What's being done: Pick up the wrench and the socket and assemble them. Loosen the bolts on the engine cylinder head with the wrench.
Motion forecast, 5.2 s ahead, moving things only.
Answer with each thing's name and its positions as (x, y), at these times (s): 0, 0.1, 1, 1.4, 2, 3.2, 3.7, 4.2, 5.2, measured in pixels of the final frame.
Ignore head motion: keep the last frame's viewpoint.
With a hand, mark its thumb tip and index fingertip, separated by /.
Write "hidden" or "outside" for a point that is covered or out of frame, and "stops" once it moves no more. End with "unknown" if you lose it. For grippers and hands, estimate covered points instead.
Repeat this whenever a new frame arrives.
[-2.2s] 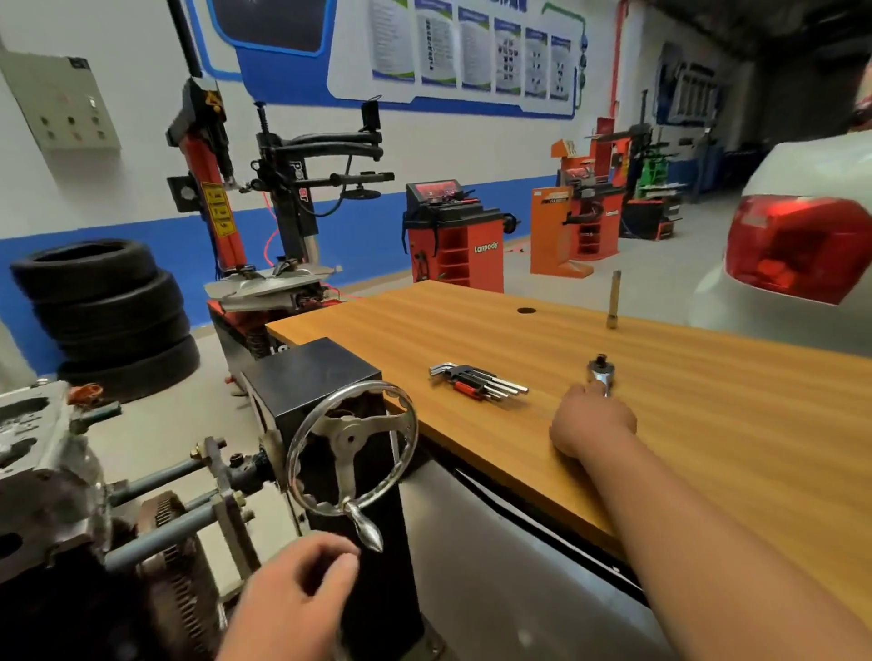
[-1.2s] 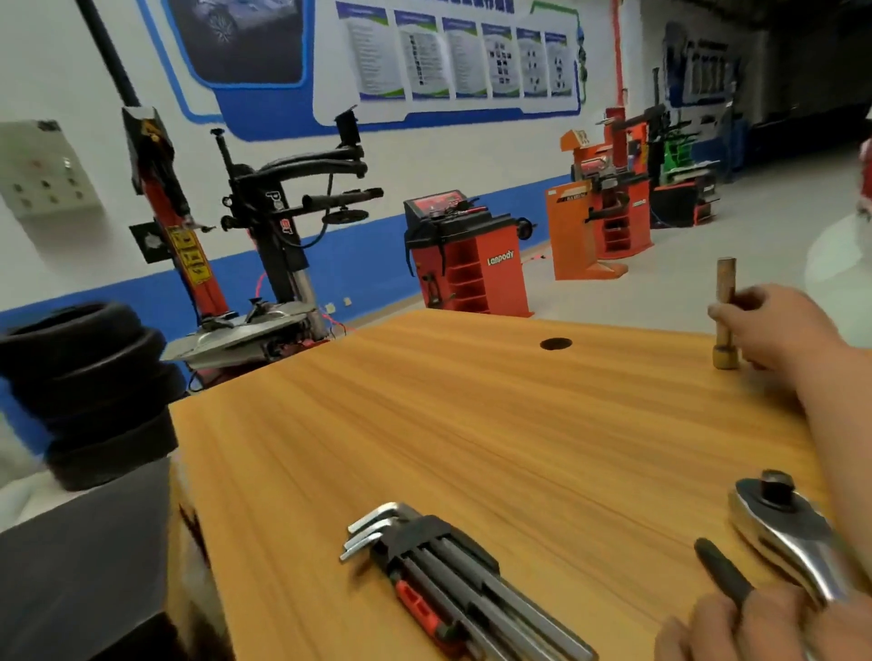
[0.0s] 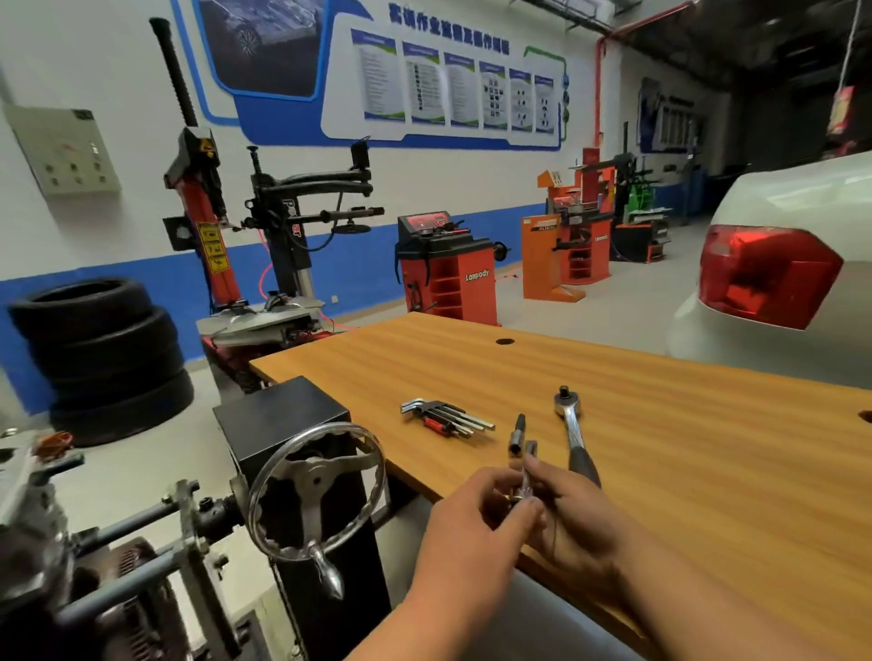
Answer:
ratchet wrench with black and red handle: (578, 447) (578, 447) (577, 445) (574, 442) (577, 448) outside (299, 658) outside outside
long chrome socket: (527, 474) (529, 483) (521, 453) (518, 447) (513, 438) (586, 428) (438, 438) (328, 500) hidden
bit socket with black tip: (518, 435) (518, 435) (518, 435) (518, 435) (503, 418) outside outside outside outside
left hand: (542, 498)/(541, 481) (552, 507)/(548, 477) (520, 457)/(508, 445) (531, 433)/(522, 412) (487, 430)/(496, 459) (300, 583)/(288, 612) (285, 566)/(271, 590) (155, 582)/(174, 594) outside
right hand: (516, 458)/(499, 467) (510, 454)/(493, 472) (562, 448)/(578, 428) (564, 447)/(567, 435) (558, 460)/(583, 427) (594, 447)/(616, 439) (455, 441)/(464, 428) (141, 621)/(123, 660) outside

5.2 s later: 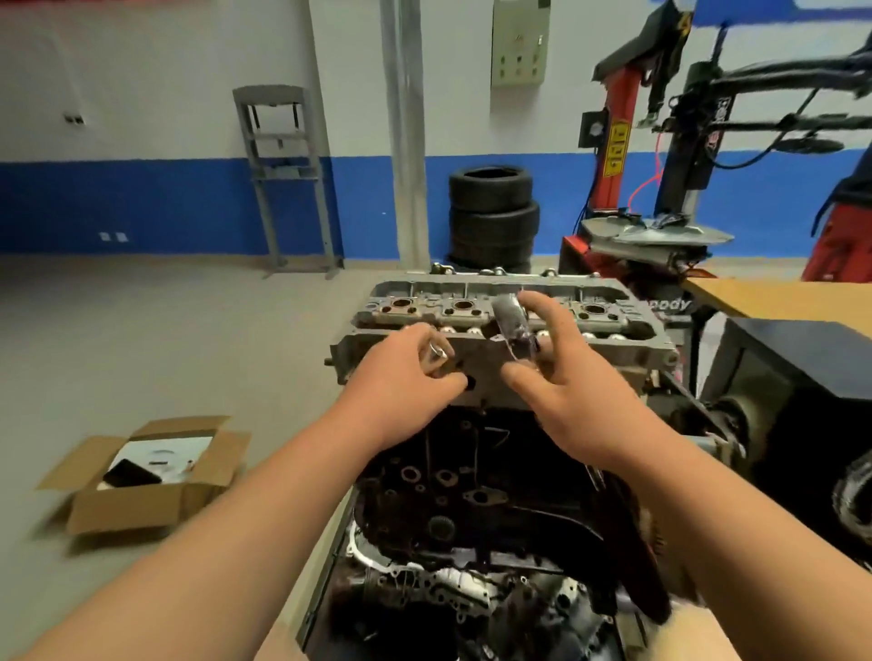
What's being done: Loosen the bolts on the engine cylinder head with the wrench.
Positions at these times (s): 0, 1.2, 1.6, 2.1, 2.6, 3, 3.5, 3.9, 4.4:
ratchet wrench with black and red handle: (579, 443) (527, 292) (471, 262) (456, 295) (455, 272) (451, 281) (450, 271) (464, 245) (450, 264)
bit socket with black tip: (435, 354) (459, 266) (368, 261) (369, 296) (364, 288) (364, 290) stops
left hand: (468, 375)/(452, 357) (465, 232)/(462, 281) (363, 198)/(386, 231) (365, 258)/(385, 272) (350, 228)/(374, 244) (351, 234)/(377, 254) (338, 232)/(368, 252) (348, 239)/(358, 261) (355, 241)/(378, 259)
right hand: (500, 361)/(508, 290) (464, 277)/(486, 271) (428, 272)/(434, 237) (457, 300)/(462, 298) (447, 279)/(458, 278) (425, 283)/(433, 279) (455, 276)/(425, 258) (464, 248)/(482, 249) (459, 265)/(468, 265)

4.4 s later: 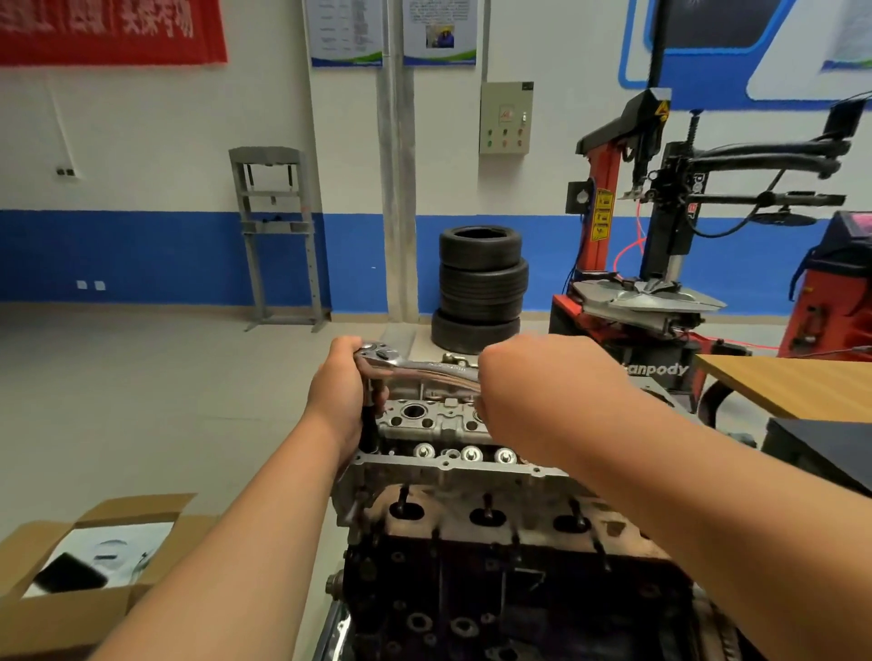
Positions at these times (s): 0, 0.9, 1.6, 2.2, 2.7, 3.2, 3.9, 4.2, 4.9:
ratchet wrench with black and red handle: (480, 379) (467, 377) (466, 332) (459, 350) (474, 350) (479, 329) (465, 368) (459, 313) (470, 345)
bit socket with black tip: (368, 412) (374, 406) (382, 359) (387, 367) (388, 371) (392, 363) hidden hidden hidden
left hand: (363, 344)/(389, 363) (360, 343)/(389, 376) (377, 292)/(393, 311) (392, 310)/(404, 331) (383, 312)/(407, 342) (379, 308)/(402, 341) (360, 314)/(396, 349) (389, 316)/(403, 347) (389, 315)/(401, 339)
right hand: (495, 386)/(510, 394) (467, 396)/(473, 383) (482, 330)/(474, 324) (470, 356)/(474, 353) (487, 358)/(479, 349) (495, 325)/(502, 330) (477, 380)/(466, 361) (479, 318)/(470, 304) (481, 342)/(487, 341)

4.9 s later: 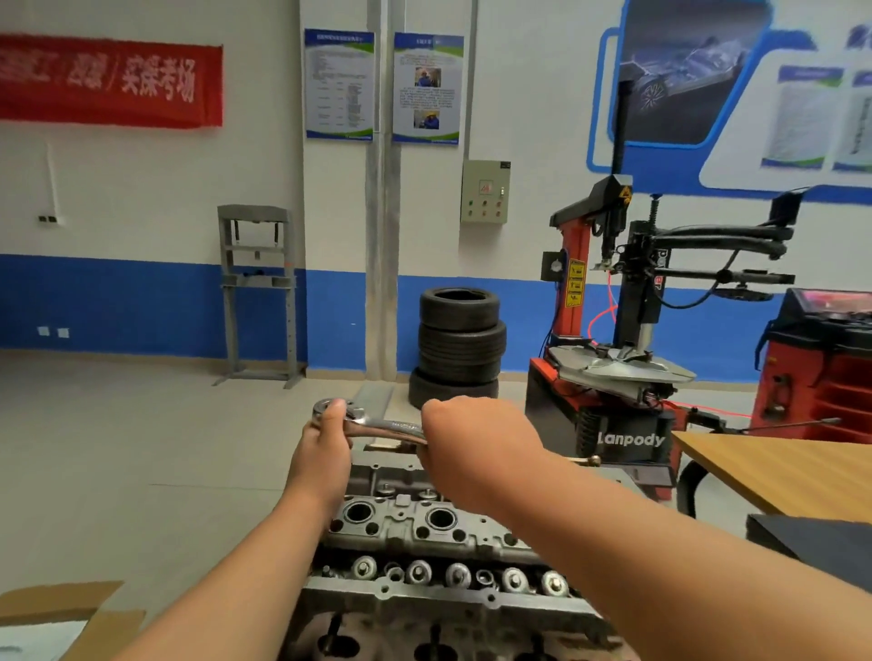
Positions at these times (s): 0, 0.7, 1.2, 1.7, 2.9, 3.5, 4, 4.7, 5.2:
ratchet wrench with black and red handle: (425, 436) (516, 449) (493, 454) (513, 430) (499, 467) (519, 438) (480, 396) (448, 408) (506, 418)
left hand: (336, 401)/(354, 423) (433, 399)/(437, 431) (408, 400)/(437, 441) (412, 399)/(428, 439) (405, 397)/(434, 440) (404, 396)/(425, 435) (412, 400)/(428, 438) (418, 395)/(434, 428) (404, 381)/(428, 419)
right hand: (435, 436)/(441, 436) (519, 455)/(528, 458) (488, 464)/(510, 467) (533, 441)/(515, 441) (508, 499)/(492, 465) (540, 437)/(556, 449) (498, 399)/(492, 392) (457, 406)/(452, 389) (488, 410)/(481, 413)

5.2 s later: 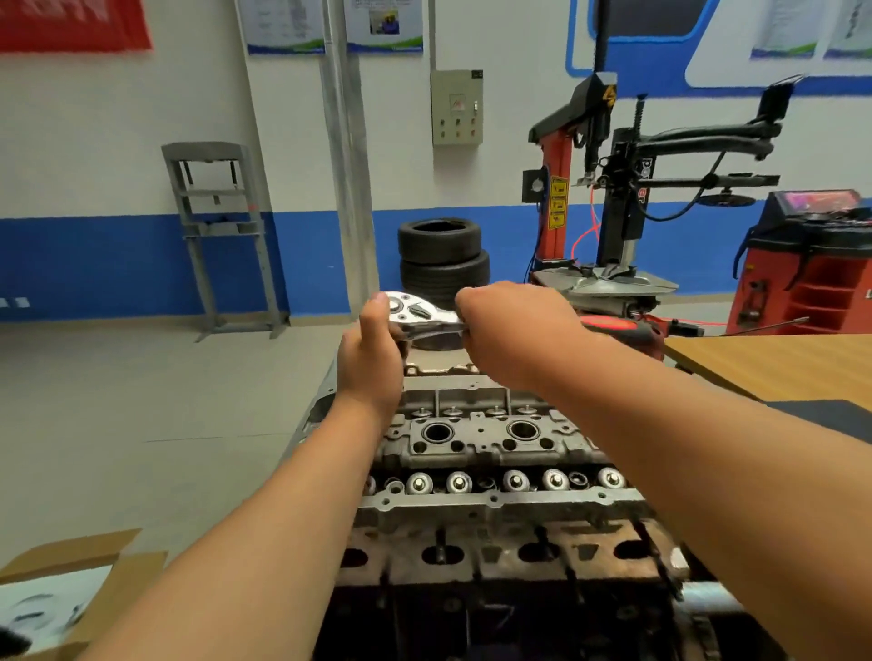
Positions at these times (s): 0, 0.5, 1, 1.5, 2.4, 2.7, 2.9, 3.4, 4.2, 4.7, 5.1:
ratchet wrench with black and red handle: (497, 324) (520, 395) (502, 388) (517, 376) (511, 363) (503, 349) (462, 339) (497, 359) (473, 350) (624, 374) (594, 387)
bit socket with black tip: hidden (390, 440) (391, 436) (391, 430) (390, 420) (392, 418) hidden hidden hidden (492, 431) (482, 437)
left hand: (384, 294)/(415, 334) (378, 355)/(413, 416) (379, 345)/(408, 376) (378, 351)/(405, 395) (376, 355)/(404, 408) (380, 351)/(411, 403) (400, 356)/(415, 399) (389, 358)/(414, 403) (380, 366)/(408, 405) (482, 354)/(498, 375) (470, 349)/(498, 382)
right hand: (478, 319)/(471, 322) (484, 395)/(485, 401) (492, 397)/(488, 404) (490, 372)/(475, 376) (513, 355)/(533, 360) (488, 348)/(516, 345) (450, 335)/(462, 331) (504, 359)/(509, 362) (470, 342)/(488, 351) (590, 367)/(625, 375) (593, 384)/(616, 394)

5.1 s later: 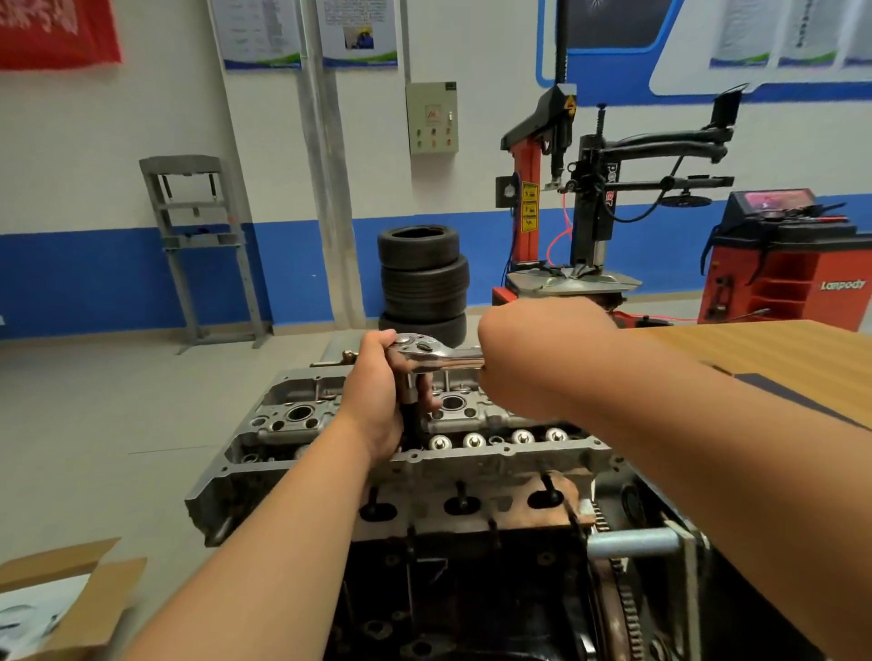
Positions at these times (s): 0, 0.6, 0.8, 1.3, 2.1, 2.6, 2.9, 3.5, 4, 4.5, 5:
ratchet wrench with black and red handle: (497, 357) (542, 354) (543, 345) (480, 318) (511, 314) (483, 353) (495, 339) (486, 327) (505, 317) (453, 297) (559, 266)
bit socket with black tip: (409, 406) (413, 398) (416, 397) (414, 381) (410, 360) (415, 367) (413, 367) (416, 361) (414, 360) (417, 355) (467, 344)
left hand: (398, 330)/(422, 358) (402, 330)/(413, 368) (410, 321)/(427, 378) (431, 328)/(433, 374) (403, 299)/(417, 334) (411, 304)/(436, 333) (411, 303)/(441, 335) (406, 300)/(438, 335) (406, 305)/(421, 332) (417, 300)/(433, 332) (458, 270)/(484, 299)
right hand: (495, 354)/(506, 359) (559, 340)/(564, 351) (549, 351)/(576, 353) (487, 317)/(480, 320) (512, 314)/(518, 321) (494, 374)/(485, 361) (502, 333)/(505, 338) (494, 323)/(497, 331) (483, 317)/(513, 314) (465, 300)/(461, 293) (562, 262)/(579, 268)

